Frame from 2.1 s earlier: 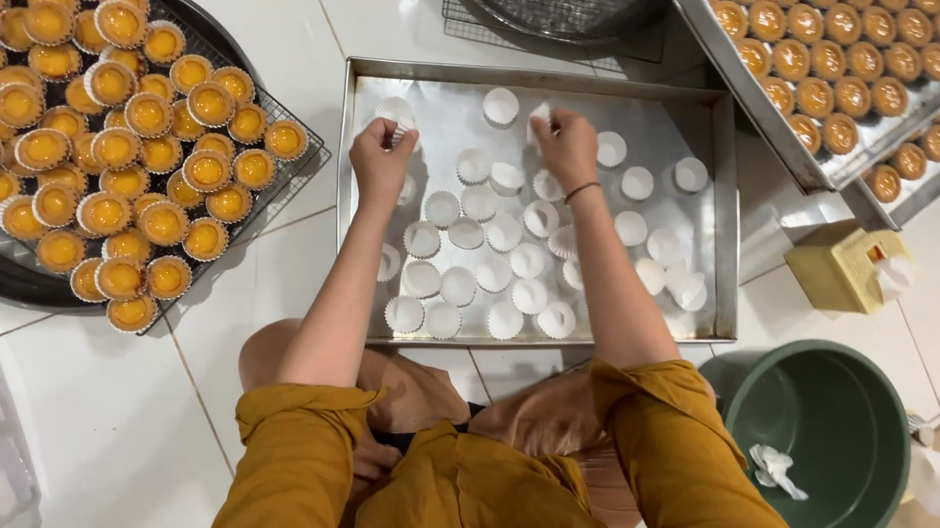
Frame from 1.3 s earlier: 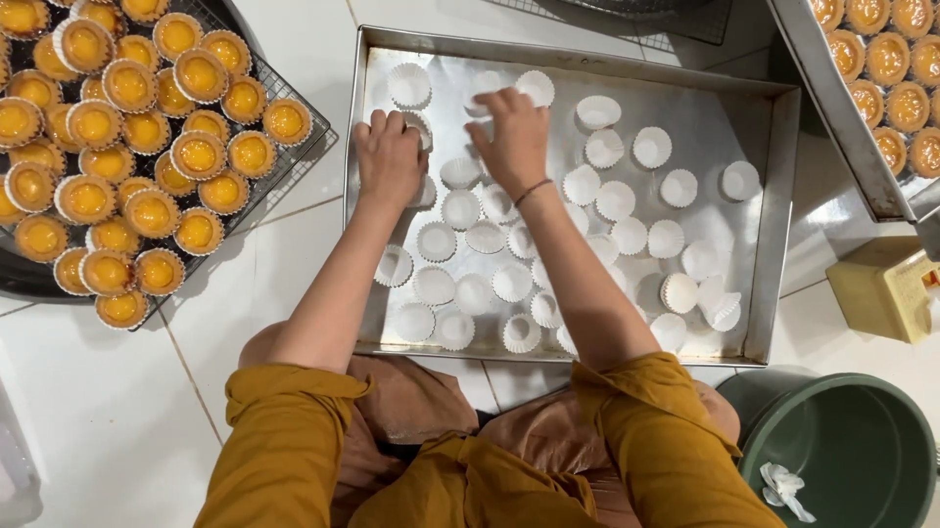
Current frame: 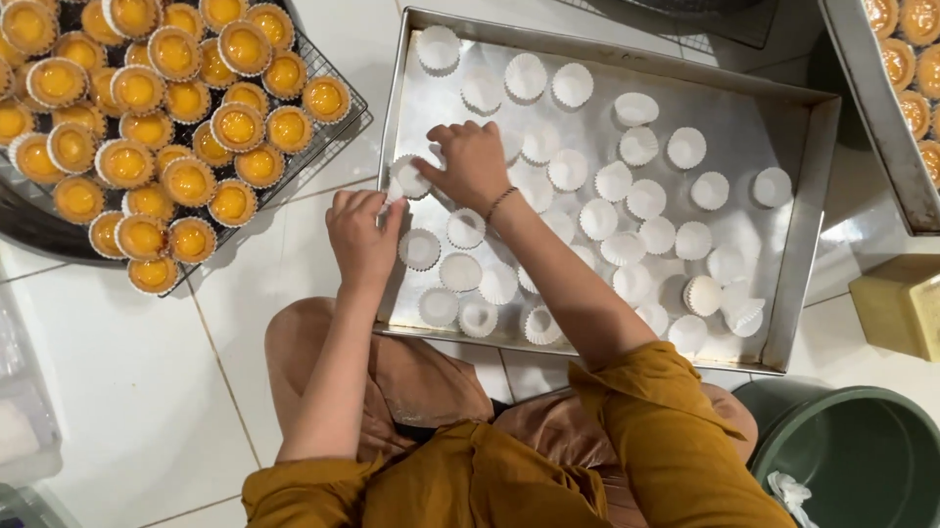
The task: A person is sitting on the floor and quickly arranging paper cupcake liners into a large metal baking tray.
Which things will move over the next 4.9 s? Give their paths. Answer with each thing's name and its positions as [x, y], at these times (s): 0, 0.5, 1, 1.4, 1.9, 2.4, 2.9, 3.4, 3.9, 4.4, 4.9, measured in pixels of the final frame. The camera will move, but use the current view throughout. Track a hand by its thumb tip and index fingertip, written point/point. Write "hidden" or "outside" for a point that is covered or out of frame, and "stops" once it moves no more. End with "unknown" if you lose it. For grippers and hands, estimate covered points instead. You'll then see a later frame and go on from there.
stack of cream paper liners: [703, 295] [703, 295] [703, 296] [684, 300] [699, 342] stops
white paper liner: hidden hidden hidden hidden hidden [799, 285] [798, 145] [806, 140] stops
white paper liner: hidden hidden hidden hidden hidden hidden hidden [734, 194] [797, 177] stops
white paper liner: hidden hidden hidden hidden hidden hidden hidden hidden hidden [732, 236] [764, 207]
white paper liner: hidden hidden hidden hidden hidden hidden hidden hidden [754, 257] [747, 256] [781, 260]
left hand: [402, 203]/[394, 208] [418, 213]/[418, 213] [508, 256]/[502, 236] [632, 319]/[645, 298] [712, 318]/[735, 311] [723, 298]/[724, 281] [501, 194]/[489, 162] [374, 228]/[365, 212] [459, 174]/[442, 146] [728, 237]/[745, 219] [740, 224]/[746, 196]
right hand: [427, 165]/[431, 142] [513, 208]/[521, 188] [678, 302]/[689, 297] [678, 301]/[679, 299] [776, 337]/[772, 340] [786, 277]/[788, 274] [789, 166]/[784, 161] [698, 208]/[712, 204] [783, 219]/[787, 214] [765, 258]/[777, 249] [770, 287]/[776, 282]

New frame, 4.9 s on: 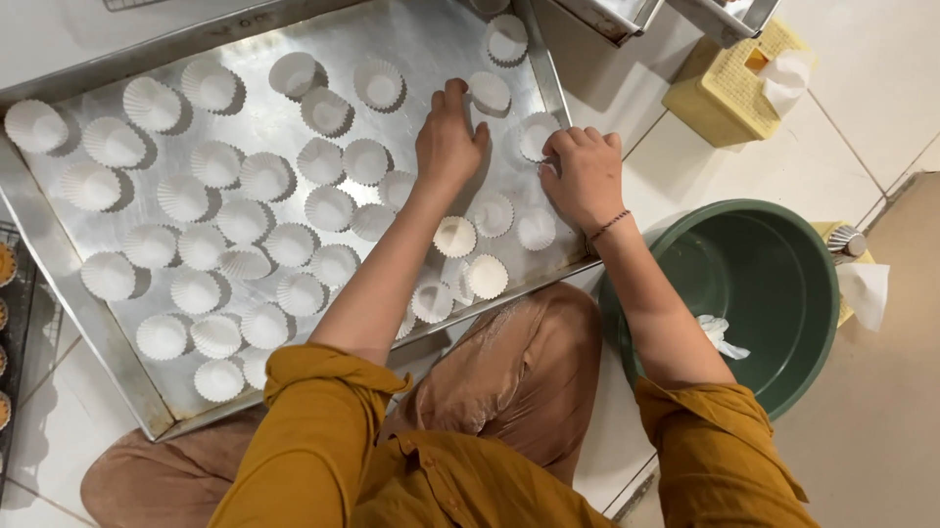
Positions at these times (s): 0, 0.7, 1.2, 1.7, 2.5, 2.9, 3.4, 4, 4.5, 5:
stack of cream paper liners: [486, 276] [486, 276] [486, 276] [486, 276] [486, 276] [486, 276] [481, 281] [481, 298] [490, 210] [513, 301]
cream paper liner: [454, 236] [454, 236] [454, 236] [454, 236] [473, 209] [450, 237] [434, 239] [421, 197] [430, 246] [430, 246]
white paper liner: [489, 92] [520, 94] stops
white paper liner: [379, 84] [379, 84] [379, 84] [418, 58] [455, 26] stops
white paper liner: hidden [432, 160] [440, 165] [456, 123] [466, 77] stops
white paper liner: hidden hidden hidden hidden [440, 166] [479, 126] stops
left hand: [480, 123]/[465, 92] [490, 195]/[489, 170] [518, 193]/[521, 184] [415, 108]/[418, 92] [421, 154]/[428, 143] [445, 189]/[452, 177] [425, 254]/[423, 254] [422, 223]/[423, 227] [410, 239]/[405, 219] [460, 239]/[458, 247]
right hand: [544, 169]/[548, 160] [534, 226]/[544, 207] [536, 218]/[536, 204] [458, 143]/[452, 129] [476, 201]/[480, 187] [459, 228]/[468, 210] [488, 260]/[488, 245] [479, 272]/[472, 269] [498, 200]/[491, 190] [523, 287]/[508, 267]

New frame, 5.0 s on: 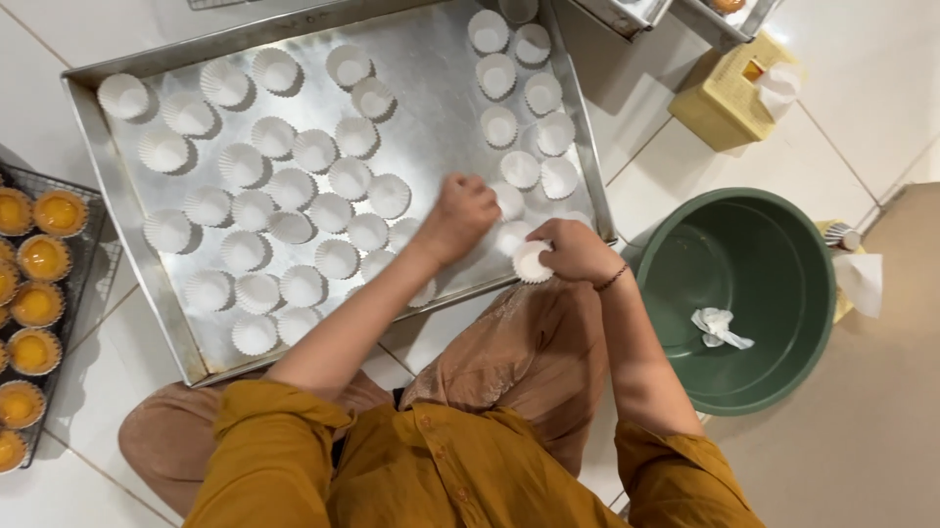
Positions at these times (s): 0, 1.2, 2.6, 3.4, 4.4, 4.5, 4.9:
stack of cream paper liners: [533, 261] [585, 236] [616, 295] stops
left hand: [484, 213]/[482, 218] [488, 191]/[502, 173] [489, 183]/[517, 176] [467, 120]/[511, 80] [514, 176]/[527, 167] [514, 183]/[535, 172] [509, 262]/[534, 254]
right hand: [541, 255]/[527, 241] [596, 228]/[572, 222] [612, 281]/[595, 281] [612, 281]/[600, 276] [601, 263]/[591, 269] [603, 266]/[592, 270] [604, 276]/[595, 271]

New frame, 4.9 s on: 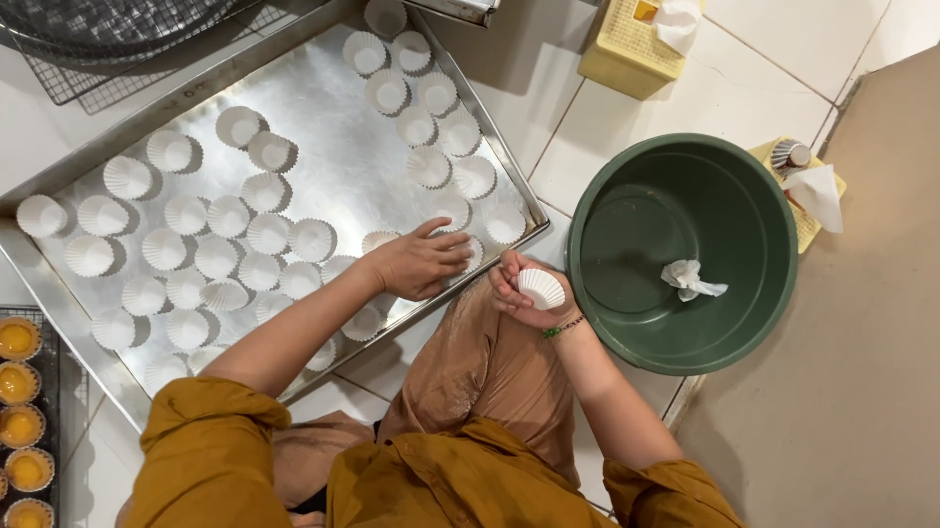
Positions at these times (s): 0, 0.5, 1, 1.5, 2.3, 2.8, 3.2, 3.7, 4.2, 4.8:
stack of cream paper liners: [540, 287] [540, 286] [539, 285] [442, 295] [344, 369] [329, 437] [331, 439] [329, 433] [337, 427] [337, 428]
white paper liner: hidden hidden hidden hidden [286, 256] [306, 249] [382, 258] [392, 253] stops
white paper liner: hidden hidden hidden hidden [320, 290] [336, 282] [402, 283] [418, 283] stops
left hand: [443, 278]/[467, 263] [468, 202]/[465, 191] [469, 190]/[473, 189] [400, 225]/[400, 207] [341, 371]/[339, 352] [301, 434]/[327, 413] [307, 435]/[332, 415] [307, 429]/[331, 410] [314, 425]/[335, 407] [316, 424]/[335, 410]
right hand: [526, 274]/[516, 270] [531, 273]/[515, 269] [529, 269]/[515, 267] [437, 292]/[429, 283] [347, 356]/[343, 344] [337, 267]/[315, 248] [397, 271]/[390, 259] [445, 231]/[439, 224] [435, 192]/[433, 183] [395, 132]/[389, 111]

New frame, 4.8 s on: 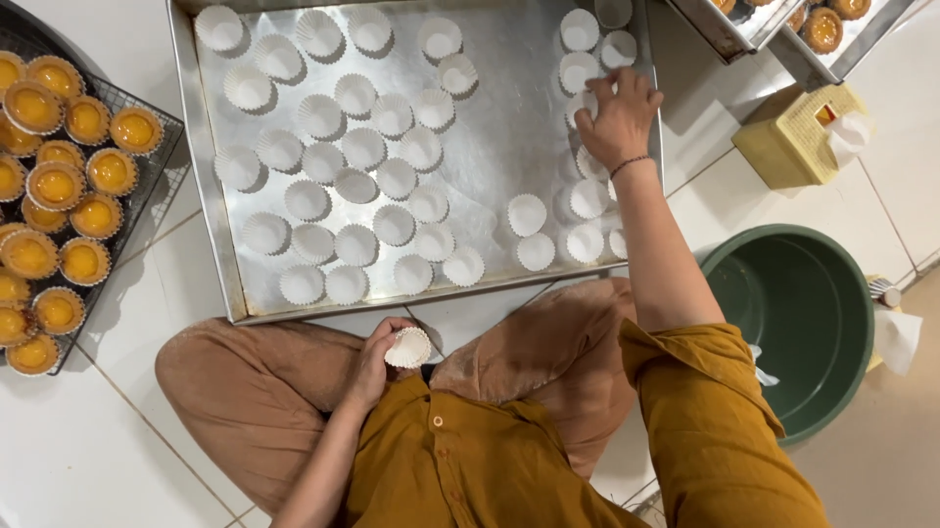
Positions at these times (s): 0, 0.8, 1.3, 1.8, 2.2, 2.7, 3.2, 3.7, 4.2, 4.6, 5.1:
white paper liner: [433, 107] [433, 107] [433, 107] [433, 107] [433, 107] [433, 107] [433, 107] [433, 107] [433, 107] [438, 111] [454, 114]
right hand: [589, 108]/[590, 88] [597, 96]/[597, 56] [592, 192]/[587, 158] [610, 238]/[628, 233] [593, 249]/[590, 241] [538, 246]/[531, 216] [514, 248]/[508, 224] [494, 202]/[498, 197] [478, 147]/[477, 132] [420, 111]/[442, 79] [456, 91]/[450, 87]

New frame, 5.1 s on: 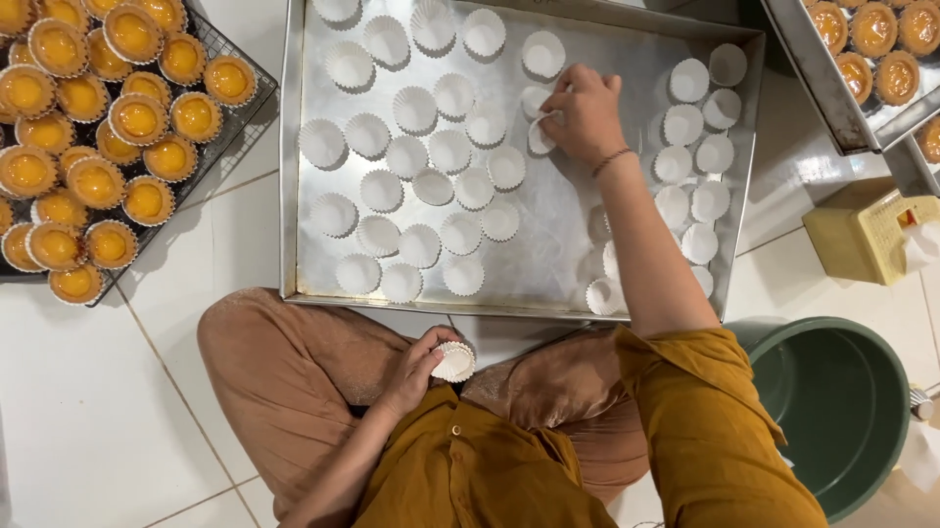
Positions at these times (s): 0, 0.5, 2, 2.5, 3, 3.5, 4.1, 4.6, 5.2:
white paper liner: [538, 103] [640, 103] [635, 103] [642, 98] [650, 92] stops
white paper liner: [542, 136] [635, 145] [625, 139] [625, 139] [640, 134] stops
white paper liner: [543, 54] [543, 54] hidden [614, 81] [596, 100] stops
white paper liner: [483, 32] [483, 32] [478, 31] [600, 44] stops
right hand: [551, 114]/[546, 109] [632, 103]/[634, 87] [491, 36]/[499, 38] [630, 73]/[602, 47] [635, 133]/[643, 105] [625, 218]/[623, 189] [604, 299]/[614, 266] [626, 260]/[634, 234] [659, 137]/[669, 125]

